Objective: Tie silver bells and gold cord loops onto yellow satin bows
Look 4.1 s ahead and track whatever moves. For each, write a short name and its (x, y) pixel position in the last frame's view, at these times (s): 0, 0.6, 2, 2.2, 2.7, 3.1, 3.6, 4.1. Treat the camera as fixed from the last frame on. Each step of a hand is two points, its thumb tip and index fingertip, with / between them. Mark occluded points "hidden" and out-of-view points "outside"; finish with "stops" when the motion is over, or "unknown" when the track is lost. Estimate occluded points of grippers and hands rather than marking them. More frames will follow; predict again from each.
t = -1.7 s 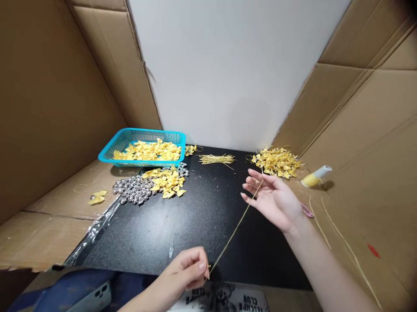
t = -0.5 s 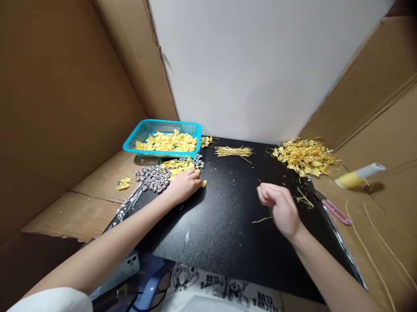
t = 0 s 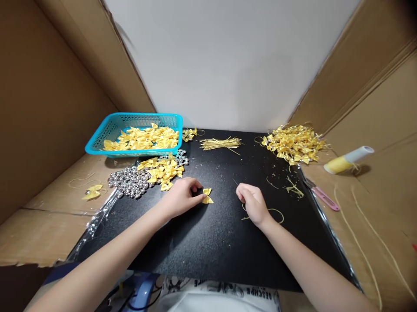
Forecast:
yellow satin bow: (207, 196) (221, 192) (225, 209) (214, 193) (216, 194) (222, 194) (221, 212) (222, 222)
left hand: (205, 193)/(201, 191) (224, 189)/(217, 191) (223, 209)/(228, 206) (216, 199)/(224, 191) (217, 202)/(224, 193) (223, 197)/(223, 179) (222, 198)/(223, 202) (220, 223)/(224, 224)
right hand: (239, 188)/(245, 202) (231, 201)/(244, 215) (239, 199)/(241, 220) (239, 198)/(241, 219) (240, 195)/(242, 215) (239, 196)/(247, 216) (241, 197)/(248, 216) (241, 191)/(246, 209)

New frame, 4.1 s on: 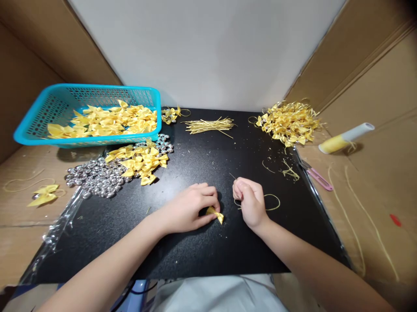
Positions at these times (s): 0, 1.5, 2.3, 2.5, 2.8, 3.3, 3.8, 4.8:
yellow satin bow: (216, 214) (217, 193) (217, 194) (219, 194) (220, 198) (220, 199) (218, 196) (219, 199)
left hand: (215, 215)/(218, 216) (221, 191)/(211, 193) (220, 192)/(215, 193) (215, 196)/(214, 197) (211, 203)/(212, 207) (213, 204)/(212, 209) (216, 199)/(211, 204) (212, 203)/(212, 209)
right hand: (236, 180)/(243, 199) (225, 197)/(236, 216) (225, 197)/(234, 217) (224, 200)/(228, 220) (223, 208)/(226, 227) stops

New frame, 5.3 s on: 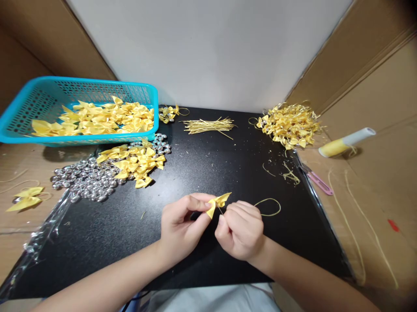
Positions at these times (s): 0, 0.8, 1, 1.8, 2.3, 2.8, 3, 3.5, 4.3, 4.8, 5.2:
gold cord threaded on a needle: (278, 203) (278, 203) (278, 203) (278, 203) (277, 203) (277, 204) (276, 204) (237, 212) (299, 184) (289, 186) (280, 189)
yellow satin bow: (218, 204) (219, 204) (219, 203) (218, 203) (221, 210) (216, 209) (217, 211) (222, 207) (219, 202) (222, 194) (211, 178)
left hand: (210, 208)/(211, 214) (211, 210)/(211, 216) (211, 209)/(211, 215) (211, 209)/(211, 214) (218, 218)/(221, 223) (214, 215)/(219, 220) (215, 215)/(221, 221) (215, 209)/(219, 218) (216, 202)/(214, 210) (217, 208)/(221, 211) (169, 193)/(171, 182)
right hand: (223, 215)/(226, 237) (223, 214)/(228, 238) (223, 214)/(228, 238) (223, 213)/(228, 237) (223, 213)/(226, 234) (223, 216)/(225, 230) (222, 213)/(221, 228) (230, 193)/(229, 196) outside unknown

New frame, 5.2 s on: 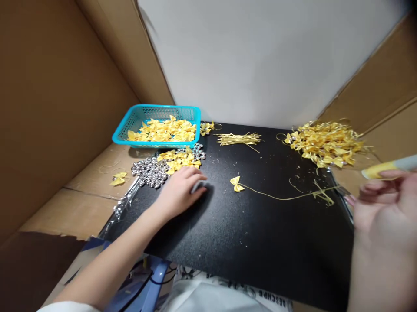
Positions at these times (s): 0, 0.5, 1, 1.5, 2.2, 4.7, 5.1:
gold cord threaded on a needle: (306, 203) (284, 202) (271, 197) (271, 196) (277, 201) hidden (282, 204)
small silver bell: hidden hidden (239, 188) (240, 193) (242, 196) (245, 193) (245, 193)
left hand: (203, 189)/(204, 182) (162, 196)/(159, 196) (242, 191)/(239, 187) (241, 196)/(238, 192) (243, 200)/(243, 201) unknown

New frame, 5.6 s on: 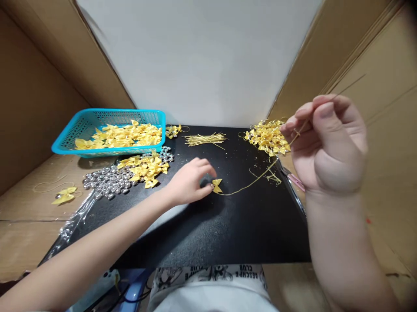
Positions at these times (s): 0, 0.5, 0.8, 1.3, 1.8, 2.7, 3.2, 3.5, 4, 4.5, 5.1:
gold cord threaded on a needle: (262, 175) (290, 153) (288, 155) (277, 169) (248, 192) (232, 198) (227, 197) (231, 188) (219, 188) stops
yellow satin bow: (217, 185) (218, 189) (218, 189) (216, 186) (214, 177) (204, 188) (207, 188) (208, 179) (210, 183) stops
left hand: (212, 183)/(216, 179) (219, 195)/(218, 189) (212, 194)/(219, 191) (215, 186)/(216, 190) (213, 178)/(215, 175) (209, 181)/(208, 188) (210, 184)/(209, 188) (212, 183)/(209, 173) (213, 188)/(217, 186) stops
right hand: (324, 100)/(328, 101) (416, 82)/outside (404, 96)/(411, 94) (360, 110)/(365, 112) (248, 153)/(244, 151) (225, 181)/(231, 176) (221, 175)/(222, 179) (229, 175)/(229, 180) (218, 190)/(229, 199) stops

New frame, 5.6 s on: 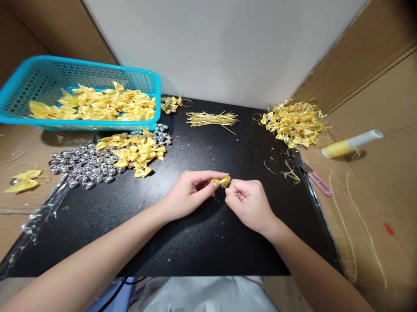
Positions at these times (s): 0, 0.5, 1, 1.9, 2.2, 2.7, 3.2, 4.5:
left hand: (220, 184)/(228, 179) (222, 184)/(216, 186) (221, 184)/(215, 186) (221, 186)/(216, 187) (221, 184)/(224, 174) (221, 184)/(225, 178) (221, 185)/(226, 179) (217, 182)/(219, 171)
right hand: (228, 191)/(243, 203) (229, 190)/(244, 203) (229, 191)/(244, 203) (228, 190)/(242, 205) (228, 190)/(241, 203) (229, 191)/(241, 204) (229, 191)/(241, 204) (225, 184)/(232, 200)

